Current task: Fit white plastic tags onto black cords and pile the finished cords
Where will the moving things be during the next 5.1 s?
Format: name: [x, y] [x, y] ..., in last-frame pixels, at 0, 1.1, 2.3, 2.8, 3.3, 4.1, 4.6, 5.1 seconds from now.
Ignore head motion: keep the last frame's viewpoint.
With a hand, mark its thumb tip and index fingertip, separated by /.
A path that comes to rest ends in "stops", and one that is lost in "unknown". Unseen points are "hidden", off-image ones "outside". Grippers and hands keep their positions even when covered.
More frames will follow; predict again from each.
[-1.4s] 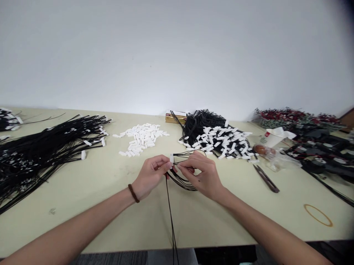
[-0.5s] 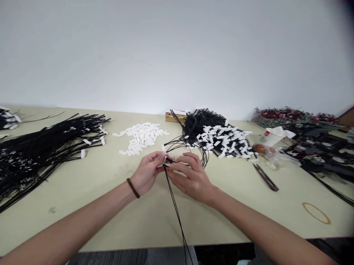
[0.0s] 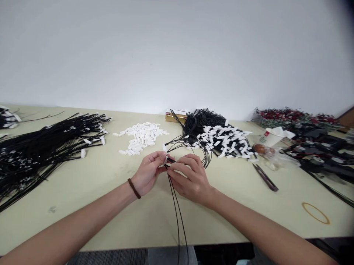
looped black cord bundle with white tags: [189, 166] [187, 175] [189, 178] [189, 186] [185, 170] [180, 154] [184, 171] [184, 170]
left hand: [170, 154]/[170, 159] [171, 156]/[170, 161] [172, 157]/[171, 162] [175, 160]/[174, 167] [171, 155]/[170, 160] [162, 151]/[161, 155] [171, 155]/[170, 160] [171, 155]/[170, 160]
right hand: [172, 174]/[168, 174] [190, 160]/[186, 162] [188, 159]/[184, 160] [183, 164]/[180, 167] [179, 169]/[170, 166] [222, 132]/[220, 125] [184, 161]/[181, 164] [184, 162]/[182, 168]

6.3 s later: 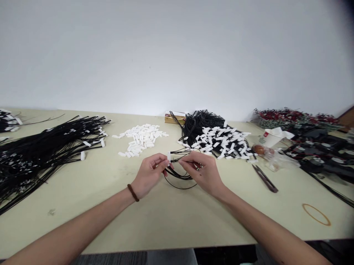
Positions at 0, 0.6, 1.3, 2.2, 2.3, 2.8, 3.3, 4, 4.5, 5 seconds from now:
looped black cord bundle with white tags: [184, 175] [184, 178] [182, 163] [204, 137] [212, 140] [229, 52] [200, 122] hidden hidden hidden
long black cord bundle with white end: hidden hidden hidden hidden hidden hidden hidden hidden [35, 173] [66, 192]
left hand: [172, 161]/[171, 166] [174, 161]/[171, 168] [171, 166]/[177, 169] [152, 146]/[151, 144] [159, 152]/[158, 148] [168, 161]/[171, 160] [167, 159]/[171, 160] [130, 139]/[133, 137] [72, 153]/[77, 154] [103, 139]/[104, 141]
right hand: [182, 162]/[181, 167] [180, 165]/[178, 170] [178, 163]/[176, 159] [297, 105]/[283, 131] [311, 94]/[295, 118] [295, 6]/[260, 35] [200, 129]/[199, 131] [190, 151]/[186, 147] [194, 151]/[189, 147] [184, 155]/[179, 150]

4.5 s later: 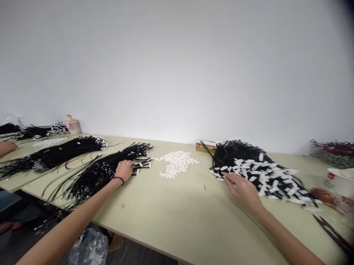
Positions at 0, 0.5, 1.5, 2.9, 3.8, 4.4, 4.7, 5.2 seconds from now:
long black cord bundle with white end: [117, 175] [147, 186] [206, 226] [207, 226] [204, 229] stops
small white plastic tag: hidden [166, 153] [204, 187] [210, 180] [210, 185] [210, 186] [209, 181] [209, 180]
left hand: [135, 166]/[136, 167] [165, 159]/[163, 161] [208, 183]/[207, 191] [204, 179]/[206, 184] [205, 183]/[206, 187] [210, 184]/[207, 191] [208, 180]/[206, 187] [207, 180]/[207, 187]
right hand: [227, 179]/[222, 174] [217, 181]/[211, 176] [204, 189]/[209, 197] [210, 179]/[206, 177] [211, 181]/[213, 189] [212, 182]/[212, 189] [216, 183]/[212, 178] [210, 191]/[208, 189]

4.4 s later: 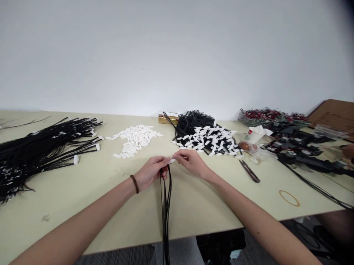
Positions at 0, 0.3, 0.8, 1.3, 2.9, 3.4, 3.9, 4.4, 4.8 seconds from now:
small white plastic tag: [172, 160] [171, 156] [171, 155] [171, 157] [161, 149] stops
left hand: [173, 159]/[169, 166] [170, 156]/[168, 163] [169, 156]/[169, 162] [171, 157]/[170, 161] [162, 151]/[161, 156] [164, 151]/[162, 157] [167, 153]/[165, 158] [167, 153]/[165, 158] [165, 151]/[163, 159]
right hand: [174, 156]/[174, 163] [179, 157]/[175, 152] [173, 165]/[170, 165] [171, 167]/[167, 165] unknown

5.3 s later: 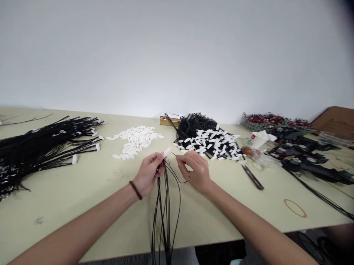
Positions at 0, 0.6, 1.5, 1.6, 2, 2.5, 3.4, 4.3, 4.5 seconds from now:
small white plastic tag: [167, 152] [169, 154] [172, 157] [173, 156] [173, 157] [173, 158] [172, 160] [165, 154] [165, 154]
left hand: [168, 153]/[165, 162] [170, 155]/[166, 163] [171, 156]/[167, 165] [172, 157]/[168, 166] [173, 158]/[168, 167] [173, 159]/[169, 167] [171, 157]/[168, 168] [167, 156]/[164, 164] [166, 155]/[163, 163]
right hand: [179, 160]/[178, 163] [179, 160]/[179, 164] [180, 160]/[179, 163] [180, 160]/[179, 164] [180, 161]/[180, 166] [179, 160]/[179, 166] [173, 170]/[169, 170] [222, 130]/[219, 129] [213, 135]/[210, 133]

